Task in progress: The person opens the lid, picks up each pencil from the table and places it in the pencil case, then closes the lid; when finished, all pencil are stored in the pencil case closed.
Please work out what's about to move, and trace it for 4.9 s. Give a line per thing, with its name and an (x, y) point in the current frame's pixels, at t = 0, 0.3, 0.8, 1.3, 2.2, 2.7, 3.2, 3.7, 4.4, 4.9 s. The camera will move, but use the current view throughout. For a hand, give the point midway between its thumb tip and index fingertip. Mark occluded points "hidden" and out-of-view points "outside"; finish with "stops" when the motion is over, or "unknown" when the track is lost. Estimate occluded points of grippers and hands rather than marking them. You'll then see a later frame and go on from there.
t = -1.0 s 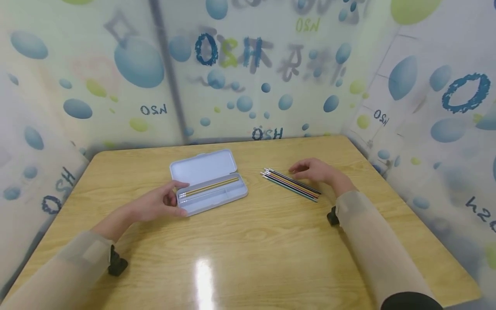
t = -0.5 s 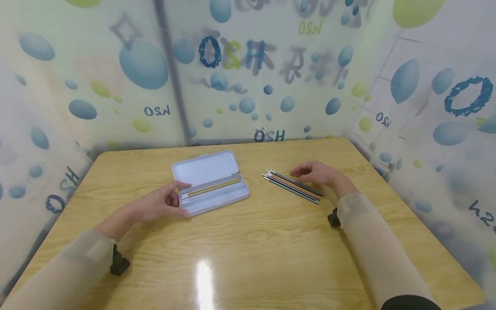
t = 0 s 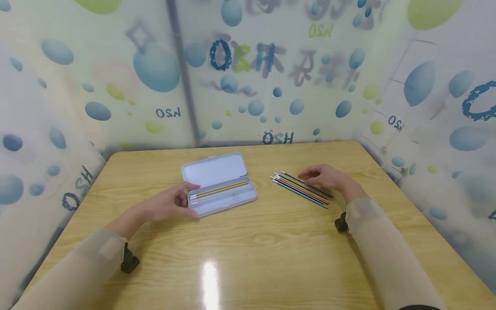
black pencil: (306, 184) (308, 183) (308, 182) (309, 181) (296, 172) (268, 174) (224, 183) (219, 190) stops
right hand: (297, 179) (298, 179) (299, 180) (299, 179) (285, 172) (258, 174) (235, 182) (228, 187) (220, 190) (224, 187)

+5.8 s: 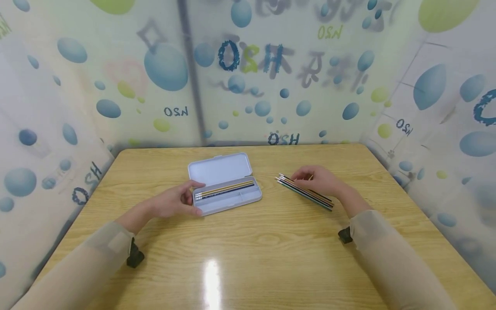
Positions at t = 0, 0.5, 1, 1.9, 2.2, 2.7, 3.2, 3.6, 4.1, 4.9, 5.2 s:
black pencil: (307, 188) (307, 188) (307, 188) (308, 184) (309, 184) (310, 182) (304, 172) (290, 169) (274, 172) (234, 180) (225, 188)
right hand: (289, 181) (302, 185) (302, 186) (304, 185) (305, 184) (306, 183) (301, 173) (288, 171) (272, 173) (242, 180) (235, 185)

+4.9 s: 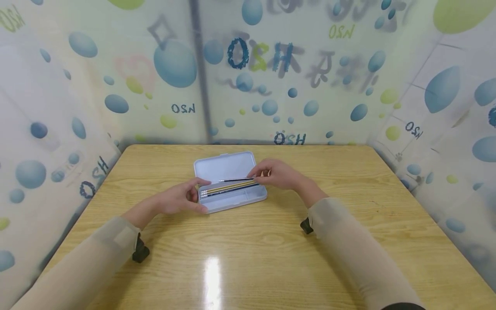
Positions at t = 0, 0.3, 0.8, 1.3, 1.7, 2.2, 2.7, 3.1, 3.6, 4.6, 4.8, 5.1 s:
black pencil: (240, 179) (231, 186) stops
right hand: (248, 179) (241, 184) (234, 187) (232, 187) (237, 185) (269, 179) (301, 181) (308, 186) stops

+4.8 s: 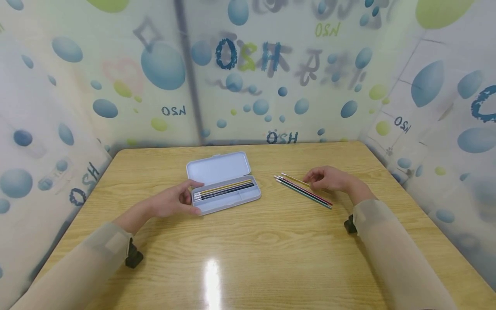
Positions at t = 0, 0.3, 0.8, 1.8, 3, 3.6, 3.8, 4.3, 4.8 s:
yellow pencil: (308, 185) (308, 184) (309, 177) (262, 175) (224, 188) stops
right hand: (304, 185) (304, 184) (306, 178) (261, 176) (223, 186) (226, 185) (231, 184) (260, 182) (288, 184)

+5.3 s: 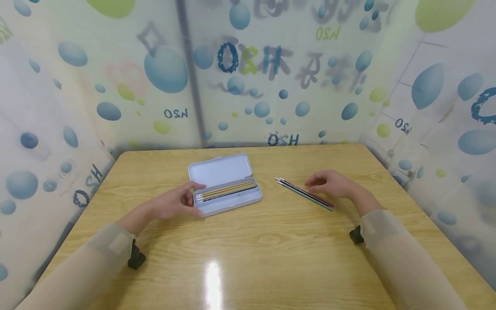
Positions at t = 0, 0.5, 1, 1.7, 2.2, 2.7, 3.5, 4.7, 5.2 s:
red pencil: (306, 192) (306, 192) (309, 190) (309, 188) (310, 187) (310, 180) (288, 174) (229, 186) (226, 189)
right hand: (303, 188) (304, 188) (305, 189) (306, 188) (306, 188) (305, 181) (287, 177) (238, 184) (226, 187)

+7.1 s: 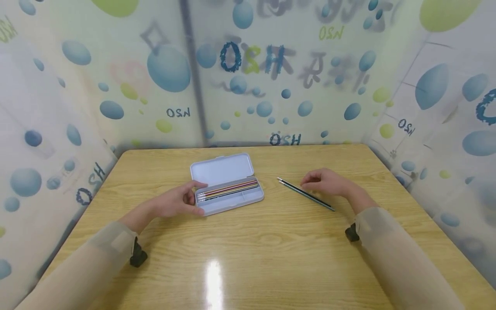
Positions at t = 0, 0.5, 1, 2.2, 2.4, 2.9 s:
dark green pencil: (305, 192) (305, 192) (305, 192) (309, 188) (309, 184) (301, 174)
right hand: (298, 187) (298, 187) (299, 189) (302, 188) (302, 185) (296, 174)

